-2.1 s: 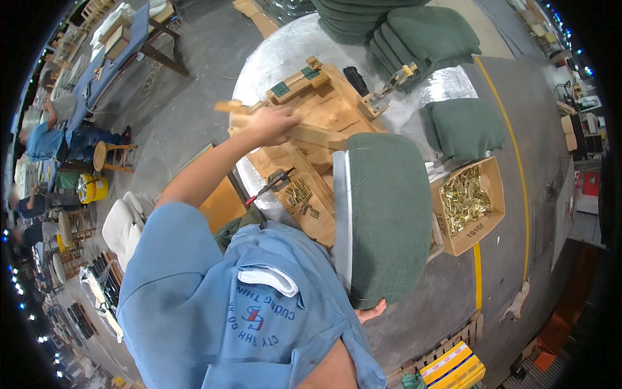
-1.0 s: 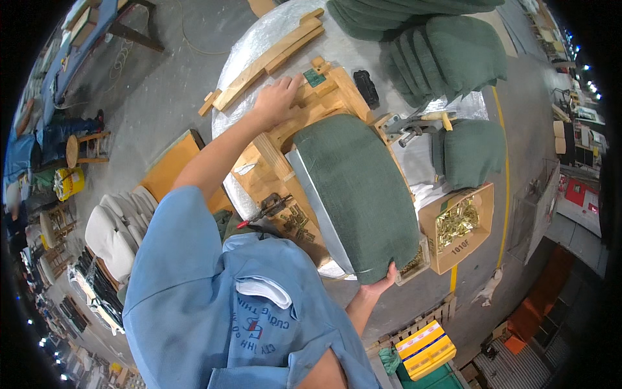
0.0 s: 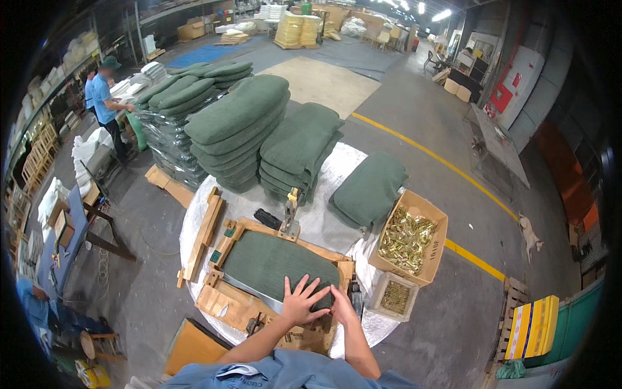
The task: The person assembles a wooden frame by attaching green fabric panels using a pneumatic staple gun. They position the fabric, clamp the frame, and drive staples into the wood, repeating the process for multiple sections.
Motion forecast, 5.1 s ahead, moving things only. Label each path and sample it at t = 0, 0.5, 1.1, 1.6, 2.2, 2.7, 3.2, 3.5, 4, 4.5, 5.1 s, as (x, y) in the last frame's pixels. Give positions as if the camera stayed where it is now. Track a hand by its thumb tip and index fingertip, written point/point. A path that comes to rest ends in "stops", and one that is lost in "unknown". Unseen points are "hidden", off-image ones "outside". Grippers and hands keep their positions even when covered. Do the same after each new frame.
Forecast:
left hand: (328, 312)/(329, 291) (330, 287)/(327, 272) (328, 285)/(326, 270) (299, 284)/(301, 268) (244, 262)/(228, 246) (236, 249)/(229, 244) (225, 236)/(218, 236) (226, 235)/(219, 239) (233, 223)/(219, 237) (234, 222)/(222, 238) (238, 220)/(223, 230)
right hand: (333, 286)/(329, 282) (339, 278)/(340, 285) (339, 290)/(337, 296) (324, 265)/(327, 270) (320, 263)/(327, 251) (319, 265)/(322, 254) (317, 269)/(320, 257) (315, 266)/(319, 256) (314, 258)/(318, 253) (316, 258)/(319, 253) (322, 252)/(326, 246)

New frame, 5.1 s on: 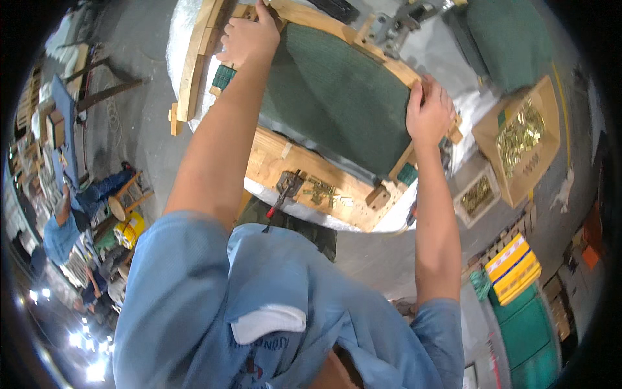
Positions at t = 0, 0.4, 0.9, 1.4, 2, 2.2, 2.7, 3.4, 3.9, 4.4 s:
sliding wooden jig rail: (301, 159) (301, 159) (298, 159) (310, 154) (307, 147) stops
left hand: (264, 6)/(235, 24) (270, 83)/(256, 57) (272, 146)/(283, 132) (278, 149)/(291, 121) (286, 141)/(309, 93) (284, 141)/(308, 91) (282, 142)/(308, 92) (286, 119)/(302, 81) (290, 51)/(294, 19) (319, 12)/(311, 2)
right hand: (418, 87)/(426, 78) (372, 184)/(393, 180) (382, 194)/(398, 200) (381, 182)/(393, 189) (374, 183)/(393, 191) (312, 199)/(328, 201) (267, 195)/(281, 194) (319, 144)/(323, 146) (428, 141)/(435, 148) (449, 106)/(461, 110)

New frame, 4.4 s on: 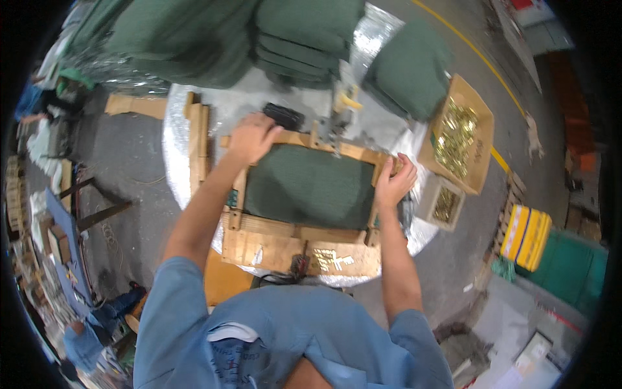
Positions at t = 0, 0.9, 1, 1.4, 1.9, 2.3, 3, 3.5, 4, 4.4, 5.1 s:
long wooden clamping bar: (198, 148) (198, 148) (198, 148) (198, 148) (198, 148) (198, 148) (198, 148) (198, 148) (198, 148) (198, 148) (182, 168)
left hand: (279, 130)/(271, 121) (282, 145)/(275, 128) (281, 146)/(273, 131) (277, 142)/(274, 133) (298, 234)/(298, 223) (300, 292)/(297, 288) (291, 298)/(288, 296) (297, 290)/(294, 288) (291, 287)/(288, 285) (221, 231)/(209, 226) (196, 165)/(190, 160)
right hand: (391, 162)/(401, 159) (364, 149)/(368, 153) (364, 152)/(368, 155) (363, 148)/(367, 150) (346, 247)/(346, 241) (344, 260)/(346, 248) (345, 255)/(349, 246) (344, 247)/(349, 236) (348, 251)/(352, 244) (351, 251)/(353, 244) (357, 213)/(348, 211)

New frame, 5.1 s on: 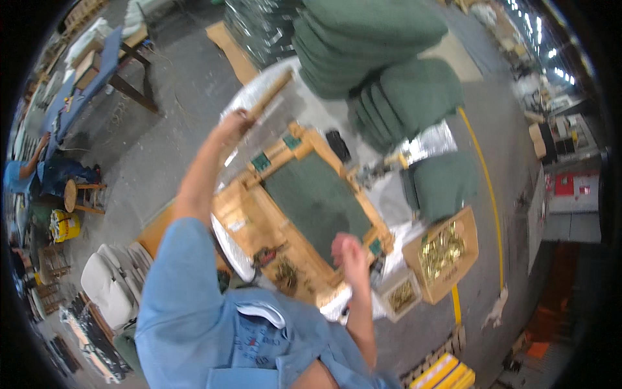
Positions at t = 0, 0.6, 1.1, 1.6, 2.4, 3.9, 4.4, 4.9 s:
long wooden clamping bar: (249, 115) (346, 198) (346, 187) (350, 191) (353, 187) (350, 192) stops
left hand: (262, 122)/(258, 116) (358, 203)/(354, 195) (352, 187)/(344, 180) (358, 192)/(347, 182) (355, 188)/(354, 185) (350, 185)/(348, 186) (344, 180)/(348, 185) (348, 187)/(348, 188)
right hand: (349, 244)/(341, 240) (384, 128)/(391, 133) (391, 123)/(395, 131) (388, 125)/(396, 129) (413, 124)/(414, 127) (404, 140)/(401, 151) (403, 143)/(403, 151) (424, 141)/(424, 143)

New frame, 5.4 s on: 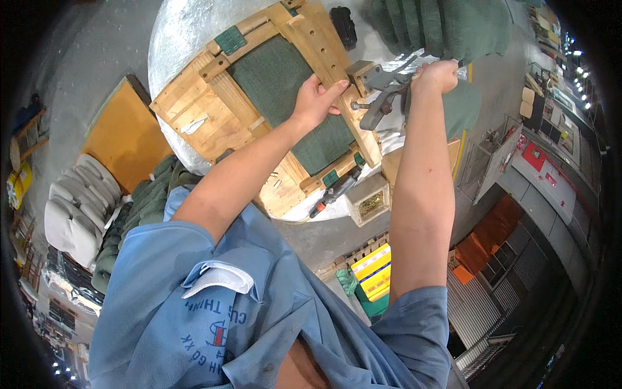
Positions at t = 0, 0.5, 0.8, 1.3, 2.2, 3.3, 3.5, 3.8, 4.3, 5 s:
small brass bracket: hidden hidden hidden hidden hidden (308, 189) (331, 164) (333, 140) (341, 144) (348, 148)
small brass bracket: hidden hidden hidden hidden hidden hidden (276, 161) (263, 88) (272, 26) (279, 33)
left hand: (345, 81)/(338, 79) (344, 88)/(337, 83) (345, 89)/(337, 85) (347, 88)/(338, 83) (281, 70)/(274, 76) (273, 162)/(269, 156) (277, 163)/(273, 158) (270, 94)/(265, 88) (268, 38)/(268, 32) (278, 41)/(281, 34)
right hand: (454, 64)/(438, 59) (465, 70)/(442, 65) (460, 67)/(438, 67) (430, 55)/(415, 59) (392, 119)/(390, 117) (304, 184)/(304, 183) (330, 160)/(329, 161) (336, 136)/(337, 137) (338, 142)/(342, 140) (342, 146)/(345, 145)

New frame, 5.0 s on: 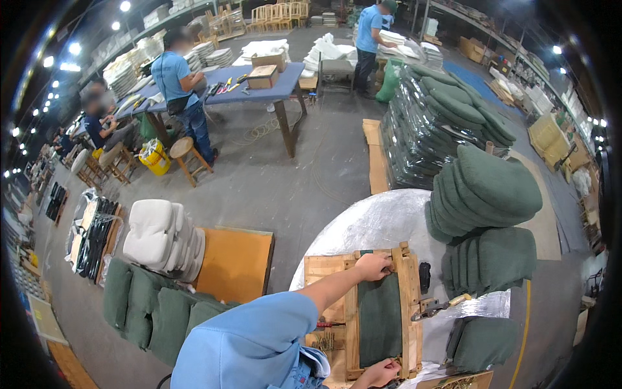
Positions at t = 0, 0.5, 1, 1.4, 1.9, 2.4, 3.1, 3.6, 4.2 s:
left hand: (386, 272)/(389, 269) (394, 269)/(391, 264) (405, 242)/(400, 233) (397, 241)/(399, 230) (398, 249)/(395, 246) (379, 267)/(382, 266) (381, 267)/(384, 263) stops
right hand: (392, 359)/(394, 361) (394, 359)/(394, 361) (391, 363)/(388, 368) (386, 367)/(381, 373) (390, 361)/(387, 367) stops

